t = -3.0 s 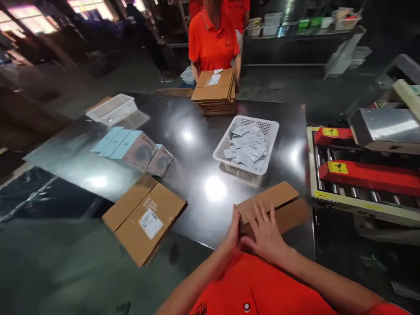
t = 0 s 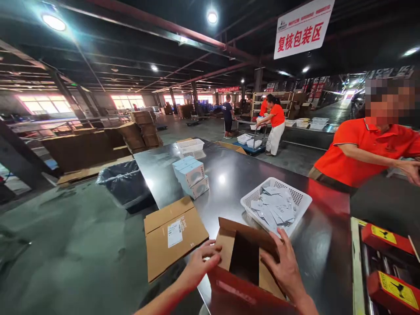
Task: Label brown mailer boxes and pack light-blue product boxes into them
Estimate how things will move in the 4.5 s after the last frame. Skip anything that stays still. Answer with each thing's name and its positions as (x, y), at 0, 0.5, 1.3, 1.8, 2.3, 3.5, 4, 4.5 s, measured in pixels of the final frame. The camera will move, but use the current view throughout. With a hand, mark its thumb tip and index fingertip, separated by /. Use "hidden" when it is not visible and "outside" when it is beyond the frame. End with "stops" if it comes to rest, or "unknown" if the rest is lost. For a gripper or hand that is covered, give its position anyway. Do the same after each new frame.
brown mailer box: (248, 267) (244, 278) (200, 244) (181, 213) (201, 222) (200, 217) (215, 244) (225, 230)
light-blue product box: (192, 172) (192, 172) (192, 172) (193, 173) hidden (235, 269) stops
light-blue product box: (187, 166) (187, 166) (187, 166) (187, 166) (187, 166) (202, 185) (232, 242) (239, 243)
left hand: (219, 255)/(222, 259) (231, 249)/(232, 248) (210, 224)/(217, 216) (213, 219)/(220, 209) (215, 218)/(224, 214) (218, 217)/(228, 215) (220, 220)/(227, 216) (222, 219)/(228, 218)
right hand: (265, 255)/(269, 237) (286, 255)/(278, 261) (223, 255)/(221, 254) (190, 172)/(183, 166) unknown

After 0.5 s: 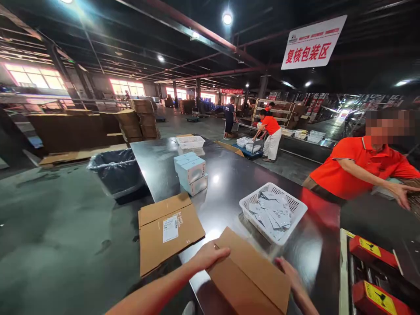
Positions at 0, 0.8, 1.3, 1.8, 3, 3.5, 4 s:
brown mailer box: (249, 276) (209, 239) (187, 207) (209, 218) (207, 212) (222, 240) (233, 228)
light-blue product box: (194, 170) (194, 170) (196, 169) hidden (234, 267) stops
light-blue product box: (189, 163) (189, 163) (189, 163) (189, 163) (205, 181) (234, 241) (241, 242)
left hand: (233, 247)/(232, 246) (214, 221)/(219, 213) (216, 216)/(223, 207) (218, 215)/(226, 212) (221, 214)/(230, 213) (223, 217)/(229, 215) (225, 217)/(229, 216)
right hand: (285, 257)/(276, 262) (227, 252)/(223, 251) (193, 168)/(186, 161) unknown

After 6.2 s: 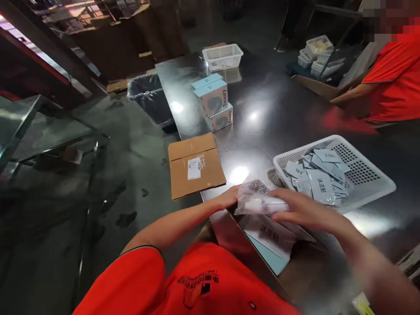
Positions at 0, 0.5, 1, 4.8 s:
clear plastic air cushion: (259, 199) (268, 212) (278, 226) hidden
right hand: (273, 212)/(267, 196) (284, 217)/(280, 205) (279, 260)/(269, 245) (268, 183)/(283, 184)

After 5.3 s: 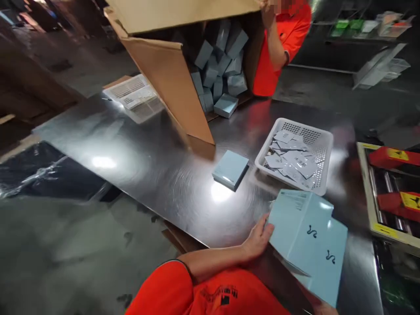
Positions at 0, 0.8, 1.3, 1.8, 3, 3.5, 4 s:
light-blue product box: (230, 169) (230, 166) (220, 213) (212, 232) hidden hidden hidden
light-blue product box: (293, 226) (254, 227) (252, 222) (266, 227) (230, 238) (226, 249) (226, 249)
light-blue product box: (326, 259) (279, 245) (273, 252) (299, 258) (292, 252) (344, 272) outside
light-blue product box: (296, 211) (296, 211) (296, 211) (296, 211) (296, 211) (317, 223) (319, 232)
left hand: (272, 223)/(271, 212) (237, 181)/(228, 164) (232, 232)/(217, 210) (211, 248)/(199, 228) (203, 240)/(207, 230) (300, 235)/(293, 214) (312, 246)/(307, 238)

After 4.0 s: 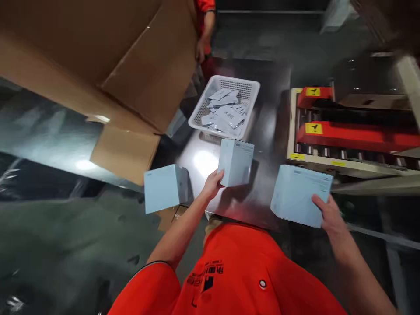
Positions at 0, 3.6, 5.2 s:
light-blue product box: (302, 196) (194, 177) (194, 177)
stack of flat brown mailers: (169, 217) (66, 218) (95, 183)
brown mailer box: hidden (46, 228) (78, 183)
left hand: (224, 171)/(228, 169) (49, 250)/(65, 240) (44, 232)/(53, 225)
right hand: (307, 195)/(312, 189) (41, 272)/(34, 265) (109, 179)/(116, 170)

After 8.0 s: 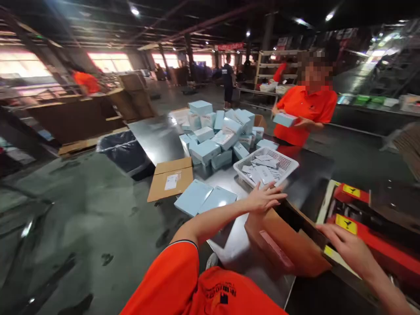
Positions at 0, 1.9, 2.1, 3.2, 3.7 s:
light-blue product box: (219, 202) (219, 208) (223, 210) (300, 170) (339, 267)
light-blue product box: hidden hidden hidden (268, 159) (349, 232)
brown mailer box: (289, 241) (267, 240) (277, 236) (292, 243) (300, 265)
left hand: (277, 203)/(285, 196) (273, 231)/(280, 232) (276, 223)/(283, 227) (277, 213)/(280, 204) (281, 214)/(286, 211)
right hand: (319, 228)/(312, 228) (213, 190)/(213, 183) (219, 193)/(220, 191) (300, 181)/(286, 180) (362, 275)/(375, 256)

